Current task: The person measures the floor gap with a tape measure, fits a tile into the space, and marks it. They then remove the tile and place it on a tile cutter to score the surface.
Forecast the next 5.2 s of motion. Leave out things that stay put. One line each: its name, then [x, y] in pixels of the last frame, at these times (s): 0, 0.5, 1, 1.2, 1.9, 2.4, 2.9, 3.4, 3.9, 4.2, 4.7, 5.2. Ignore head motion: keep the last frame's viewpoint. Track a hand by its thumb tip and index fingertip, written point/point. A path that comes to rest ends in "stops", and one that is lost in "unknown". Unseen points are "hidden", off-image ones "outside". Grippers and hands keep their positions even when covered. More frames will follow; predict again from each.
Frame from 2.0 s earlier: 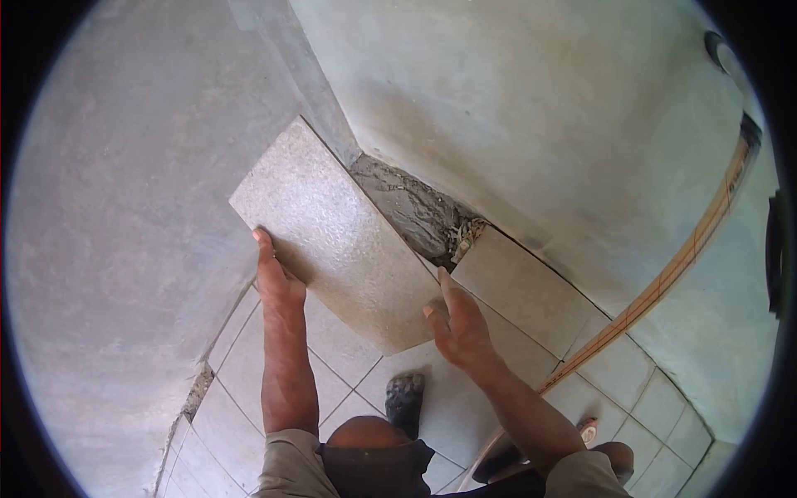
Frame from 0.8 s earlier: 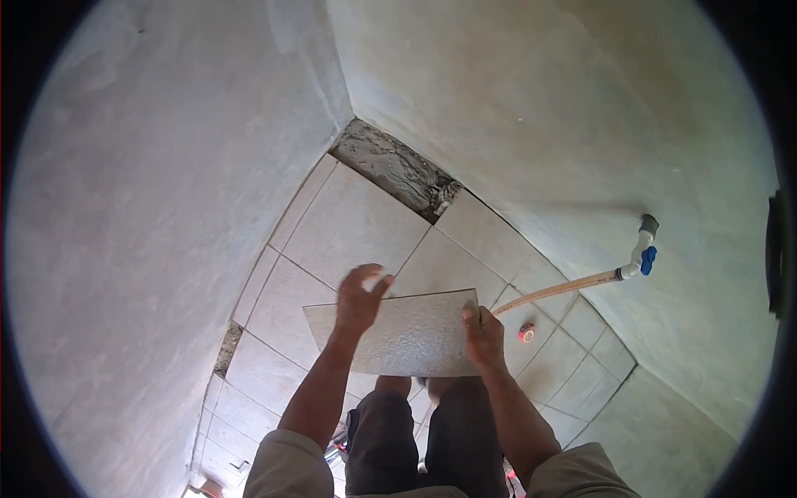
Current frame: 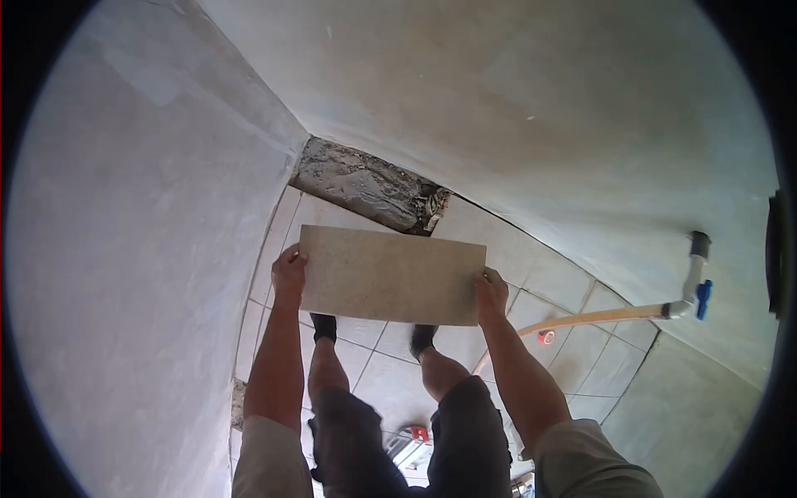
speckled beige rectangular tile: [391, 275] [369, 195] [363, 189] [365, 184] [365, 185] [366, 186] [366, 185] [367, 184] [365, 185] [361, 194] [405, 271] [410, 293]
left hand: [306, 260]/[303, 250] [318, 163]/[311, 155] [309, 161]/[299, 154] [314, 157]/[303, 146] [313, 156]/[303, 145] [313, 154]/[304, 146] [312, 154]/[308, 146] [307, 153]/[309, 148] [309, 149]/[308, 147] [303, 153]/[299, 151] [359, 234]/[349, 229] [373, 258]/[357, 255]
right hand: [478, 276]/[478, 271] [423, 219]/[434, 215] [415, 204]/[425, 202] [417, 199]/[421, 198] [421, 211]/[426, 206] [421, 209]/[422, 207] [424, 203]/[425, 202] [413, 220]/[413, 219] [413, 216]/[413, 217] [409, 230]/[420, 227] [463, 299]/[472, 299] [471, 307]/[474, 311]

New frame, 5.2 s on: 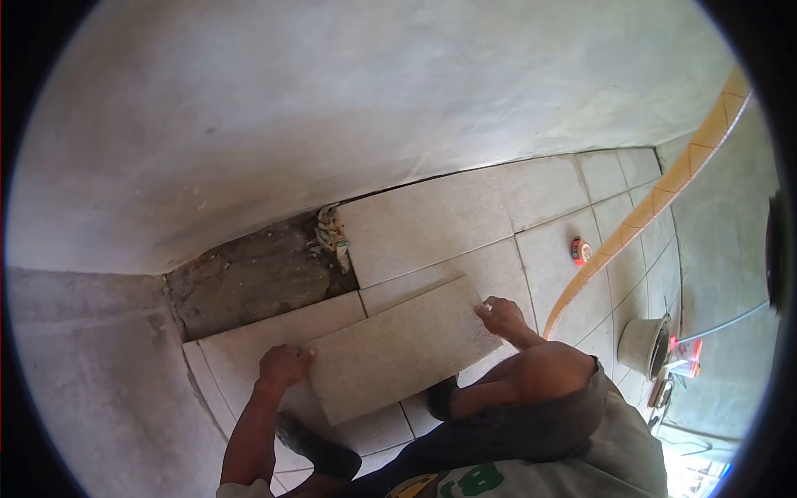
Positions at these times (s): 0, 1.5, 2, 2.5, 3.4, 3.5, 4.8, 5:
plain beige rectangular tile: [430, 224] [426, 227] [307, 288] [245, 290] [247, 282] [247, 282] [256, 276] [255, 277]
left hand: [313, 355]/[297, 364] [366, 259]/[364, 259] [219, 325]/[219, 315] [182, 346]/[179, 338] [189, 325]/[181, 316] [188, 326]/[180, 317] [191, 325]/[186, 311] [191, 324]/[188, 311]
right hand: [478, 309]/[486, 308] [508, 211]/[514, 216] [413, 269]/[420, 284] [333, 270]/[336, 265] [324, 261]/[328, 257] [324, 263]/[328, 258] [337, 256]/[340, 255] [336, 257]/[340, 257]

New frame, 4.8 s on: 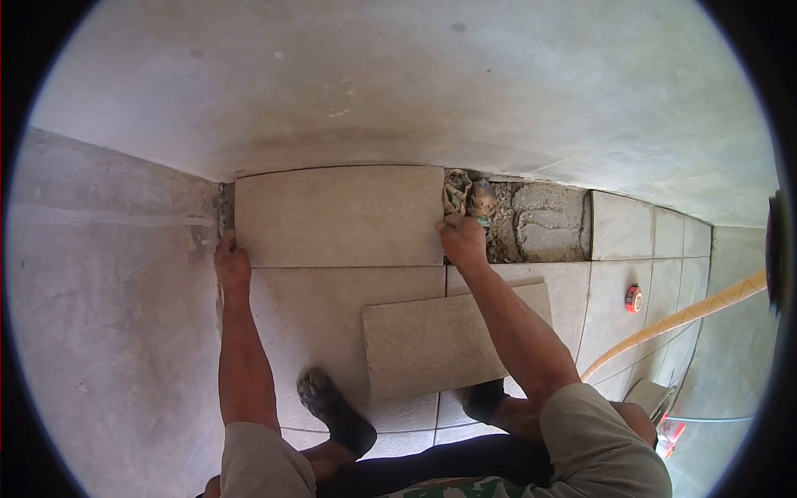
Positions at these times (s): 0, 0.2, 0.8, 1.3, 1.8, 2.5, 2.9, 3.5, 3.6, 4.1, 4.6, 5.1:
speckled beige rectangular tile: [460, 340] [460, 340] [460, 340] [460, 340] [460, 340] [458, 337] [466, 323] [515, 246] [512, 240] [511, 229] stops
left hand: [238, 248]/[236, 231] [240, 248]/[240, 231] [250, 241]/[236, 231] [249, 240]/[240, 230] [246, 241]/[236, 236] [379, 337]/[355, 348] [383, 332]/[369, 345] [447, 240]/[434, 233] [450, 235]/[439, 230] [452, 220]/[440, 217] stops
right hand: [441, 224]/[441, 224] [440, 225]/[441, 226] [438, 222]/[441, 229] [442, 229]/[443, 238] [479, 273]/[486, 272] [543, 318]/[546, 320] [558, 301]/[557, 301] [597, 236]/[597, 235] [592, 230]/[593, 230] [586, 219]/[592, 221] stops

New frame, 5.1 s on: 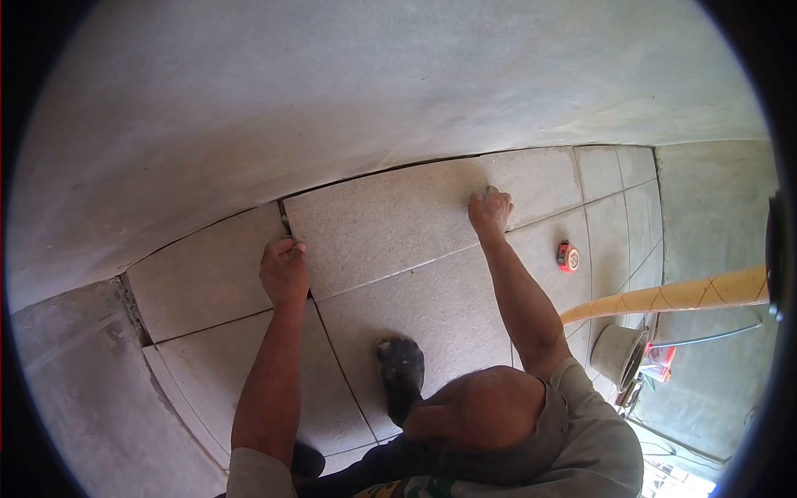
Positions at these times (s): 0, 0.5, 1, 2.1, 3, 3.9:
speckled beige rectangular tile: [391, 222] [392, 220] [397, 220] [392, 224] [394, 226] [355, 298]
left hand: [300, 246]/[290, 245] [302, 245]/[291, 243] [302, 243]/[293, 243] [303, 241]/[292, 244] [297, 230]/[313, 247] [237, 266]/[251, 281]
right hand: [476, 197]/[486, 192] [468, 194]/[478, 188] [444, 263]/[454, 246] [420, 253]/[423, 234] [442, 255]/[424, 270] [466, 281]/[458, 283]

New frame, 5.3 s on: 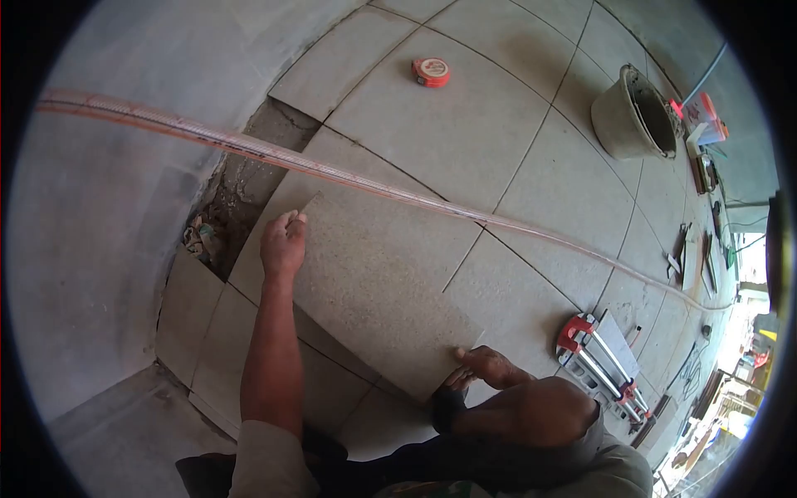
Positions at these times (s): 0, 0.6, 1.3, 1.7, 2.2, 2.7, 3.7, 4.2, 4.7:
speckled beige rectangular tile: [380, 296] [424, 294] [402, 278] [400, 285] [348, 269] [379, 273] [374, 273] [366, 286] [366, 286]
red tape measure: [431, 72] [431, 72] [431, 72] [436, 81] [512, 139] [429, 280] [409, 296] [357, 342] [337, 374]
left hand: [301, 217]/[294, 215] [376, 200]/[370, 195] [332, 280]/[330, 293] [384, 327]/[392, 347] [300, 284]/[301, 311] [318, 274]/[309, 285] [324, 276]/[311, 273] [351, 322]/[360, 302] [355, 368]/[331, 332]
right hand: [468, 371]/[461, 378] [508, 423]/[491, 413] [427, 79]/[437, 49] [426, 93]/[446, 73] [508, 133]/[512, 135] [425, 300]/[431, 270] [397, 302]/[418, 288] [361, 355]/[371, 316] [342, 352]/[356, 349]

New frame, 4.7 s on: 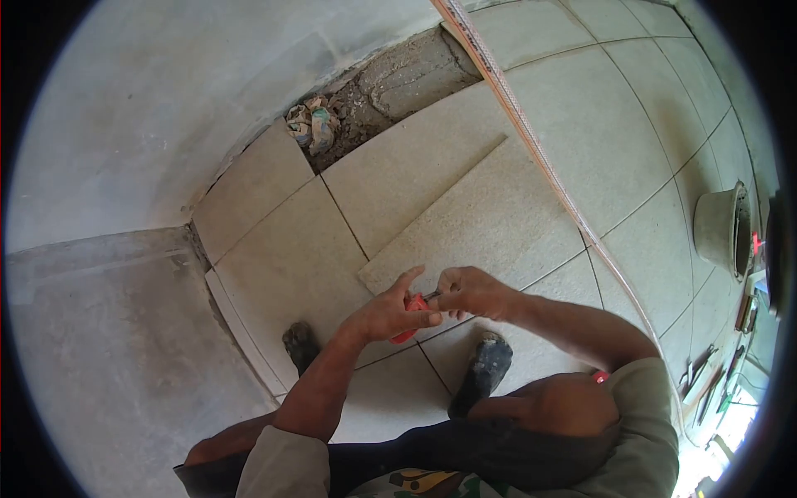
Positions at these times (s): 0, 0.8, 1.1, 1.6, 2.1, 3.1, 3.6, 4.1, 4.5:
red tape measure: [408, 319] [339, 307] [336, 304] [334, 304] [341, 304] stops
left hand: [440, 321]/[416, 274] [358, 284]/[356, 291] [355, 284]/[356, 289] [354, 284]/[353, 289] [357, 281]/[353, 286] stops
right hand: [433, 299]/[442, 303] [453, 202]/[460, 189] [467, 196]/[467, 189] [481, 175]/[480, 171] stops

